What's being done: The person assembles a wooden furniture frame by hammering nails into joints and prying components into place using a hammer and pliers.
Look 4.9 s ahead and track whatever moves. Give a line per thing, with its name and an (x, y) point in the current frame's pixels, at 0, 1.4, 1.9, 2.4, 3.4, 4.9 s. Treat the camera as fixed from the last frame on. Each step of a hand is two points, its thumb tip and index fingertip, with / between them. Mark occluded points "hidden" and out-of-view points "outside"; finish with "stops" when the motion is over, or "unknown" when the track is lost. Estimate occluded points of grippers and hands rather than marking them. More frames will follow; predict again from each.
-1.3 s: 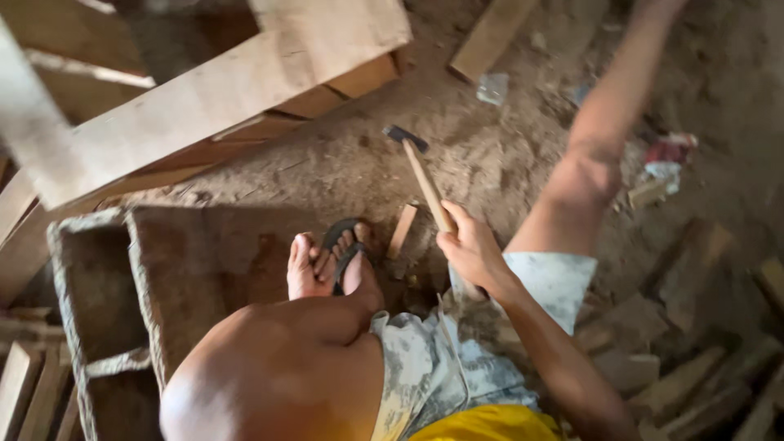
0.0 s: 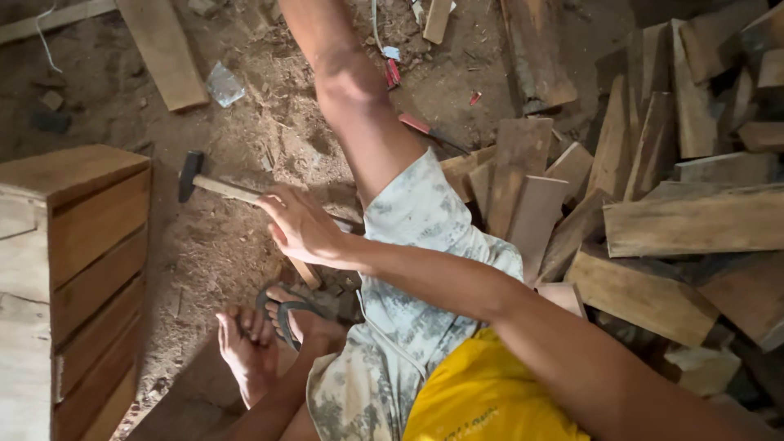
hammer with wooden handle: (255, 197) (226, 217) stops
red-handled pliers: (404, 104) (224, 290) (214, 278) (196, 254) (211, 232) (189, 232)
wooden furniture frame with plywood face: (61, 294) (61, 294) (61, 294) (61, 294) (63, 318) (62, 316)
left hand: (338, 322)/(336, 332) (227, 284)/(249, 285) (185, 265)/(214, 280) (140, 251)/(205, 255) outside outside
right hand: (275, 227)/(260, 197) (251, 242)/(261, 254) (178, 296)/(164, 277) (207, 268)/(218, 258) (218, 231)/(244, 231) (195, 252)/(212, 251)

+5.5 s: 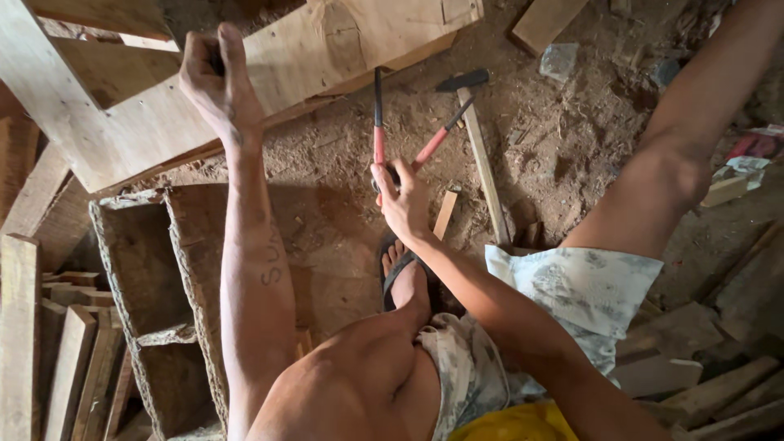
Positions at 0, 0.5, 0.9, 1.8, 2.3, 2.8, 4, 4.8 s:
red-handled pliers: (402, 149) (389, 143) (396, 148) (402, 148) (394, 146) (396, 145) (382, 143) (416, 128)
right hand: (375, 165)/(377, 172) (359, 154)/(358, 164) (366, 169)/(365, 180) (376, 168)/(374, 184) (366, 169)/(362, 181) (368, 168)/(367, 184) (351, 163)/(347, 171) (394, 160)/(392, 168)

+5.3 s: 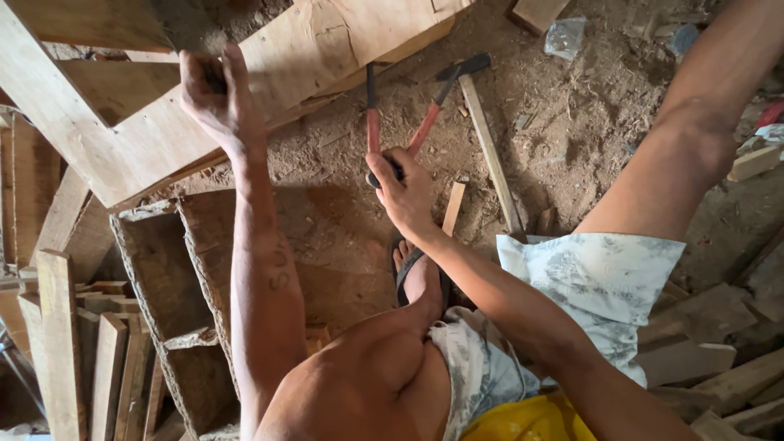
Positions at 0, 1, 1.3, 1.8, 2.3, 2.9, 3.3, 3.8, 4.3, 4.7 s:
red-handled pliers: (397, 131) (409, 150) (406, 166) (426, 172) (455, 155) (444, 165) (407, 139) (411, 150) (404, 142) (387, 125)
wooden furniture frame with plywood face: (223, 98) (225, 87) (224, 92) (196, 102) (171, 124) (213, 99) (213, 106) (218, 107) stops
left hand: (224, 47)/(222, 80) (216, 51)/(219, 67) (221, 48)/(223, 59) (233, 52)/(233, 74) (174, 73)/(168, 94) (224, 43)/(222, 62) (224, 50)/(222, 78) (229, 48)/(228, 75) (234, 53)/(230, 80) (237, 54)/(236, 80)
right hand: (372, 159)/(372, 173) (389, 189)/(389, 198) (385, 203)/(388, 212) (417, 208)/(417, 196) (460, 169)/(441, 141) (448, 163)/(437, 171) (397, 158)/(409, 141) (401, 174)/(416, 154) (393, 168)/(399, 147) (370, 149)/(368, 130)

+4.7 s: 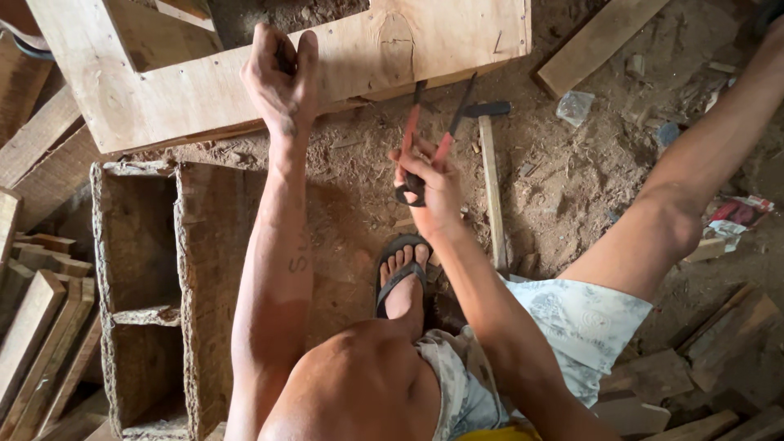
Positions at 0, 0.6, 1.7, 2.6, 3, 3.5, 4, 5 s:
hammer with wooden handle: (492, 184) (492, 184) (492, 184) (492, 184) (492, 184) (492, 184) (492, 184) (579, 185)
red-handled pliers: (426, 141) (420, 142) (418, 144) (422, 156) (423, 155) (430, 157) (502, 190) (537, 153)
wooden furniture frame with plywood face: (272, 80) (271, 77) (284, 72) (280, 71) (279, 69) (291, 61) (279, 58) (284, 44)
left hand: (302, 33)/(290, 58) (306, 33)/(294, 57) (307, 34)/(293, 59) (432, 102)/(414, 84) (451, 115)/(417, 83) (437, 106)/(437, 107) (428, 98)/(432, 101) (423, 90)/(425, 94)
right hand: (405, 159)/(405, 140) (398, 153)/(403, 145) (396, 150)/(403, 161) (397, 152)/(392, 158) (399, 157)/(393, 150) (399, 151)/(405, 163) (492, 199)/(491, 206) (581, 201)/(589, 185)

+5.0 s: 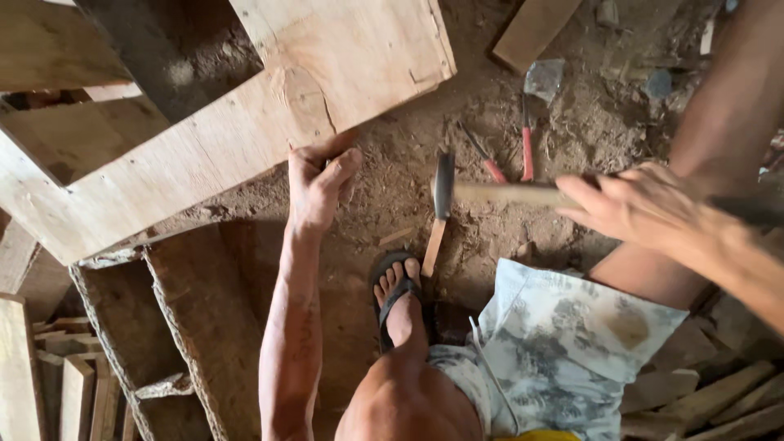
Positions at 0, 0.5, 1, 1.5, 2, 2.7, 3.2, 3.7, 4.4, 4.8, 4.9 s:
hammer with wooden handle: (551, 195) (556, 141) (539, 150) (574, 167) (499, 237) (623, 170) (570, 165) (535, 186) (533, 265) (529, 277) (528, 279)
wooden furniture frame with plywood face: (196, 153) (198, 148) (200, 150) (204, 159) (189, 185) (191, 180) (210, 172) (204, 171) (181, 172) stops
left hand: (355, 149)/(361, 146) (356, 152)/(359, 132) (364, 155)/(369, 138) (362, 153)/(356, 115) (360, 145)/(363, 122) (357, 154)/(362, 137) (353, 162)/(358, 169) (348, 159)/(354, 146) (357, 143)/(322, 123) (370, 137)/(364, 113) (355, 92)/(343, 66)
right hand: (557, 211)/(563, 189) (581, 168)/(578, 136) (576, 183)/(567, 144) (582, 198)/(580, 172) (480, 169)/(497, 173) (543, 151)/(552, 153) (519, 185)/(525, 181) (496, 214)/(496, 210) (492, 244)/(499, 244) (489, 255)/(499, 256) (489, 257)/(499, 258)

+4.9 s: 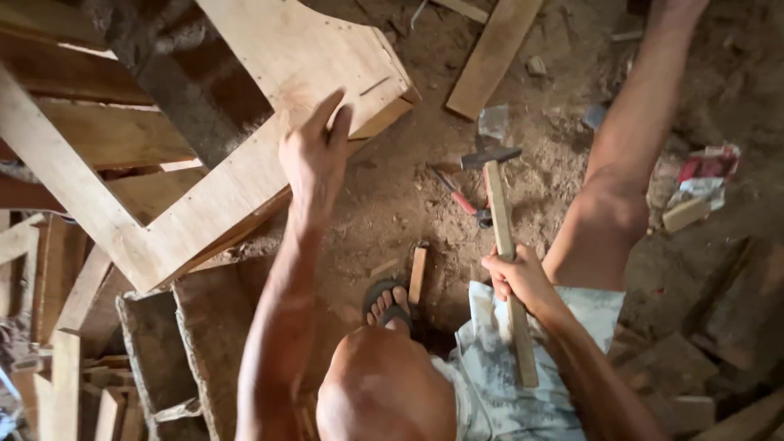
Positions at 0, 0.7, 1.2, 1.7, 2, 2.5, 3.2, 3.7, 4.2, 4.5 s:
hammer with wooden handle: (506, 255) (507, 267) (507, 259) (513, 198) (476, 177) (467, 162) (414, 66) (372, 102) (432, 110) (508, 152)
wooden furniture frame with plywood face: (227, 190) (227, 190) (227, 190) (227, 190) (227, 190) (227, 190) (215, 185) (184, 191) (193, 196) (193, 196)
metal nail: (374, 86) (340, 71) (366, 84) hidden hidden hidden hidden hidden hidden hidden
left hand: (351, 111)/(342, 95) (337, 84)/(336, 85) (368, 82)/(371, 69) (377, 71)/(381, 60) (377, 84)/(381, 73) (372, 89)/(378, 76) (178, 271)/(187, 262) (147, 243)/(165, 241) (205, 257)/(235, 238) (307, 264)/(317, 272)
right hand: (485, 261)/(495, 262) (488, 268)/(497, 269) (495, 260)/(501, 256) (522, 227)/(528, 220) (499, 189)/(513, 172) (497, 179)/(519, 178) (417, 70)/(429, 47) (387, 93)/(399, 87) (426, 105)/(439, 101) (498, 150)/(500, 151)

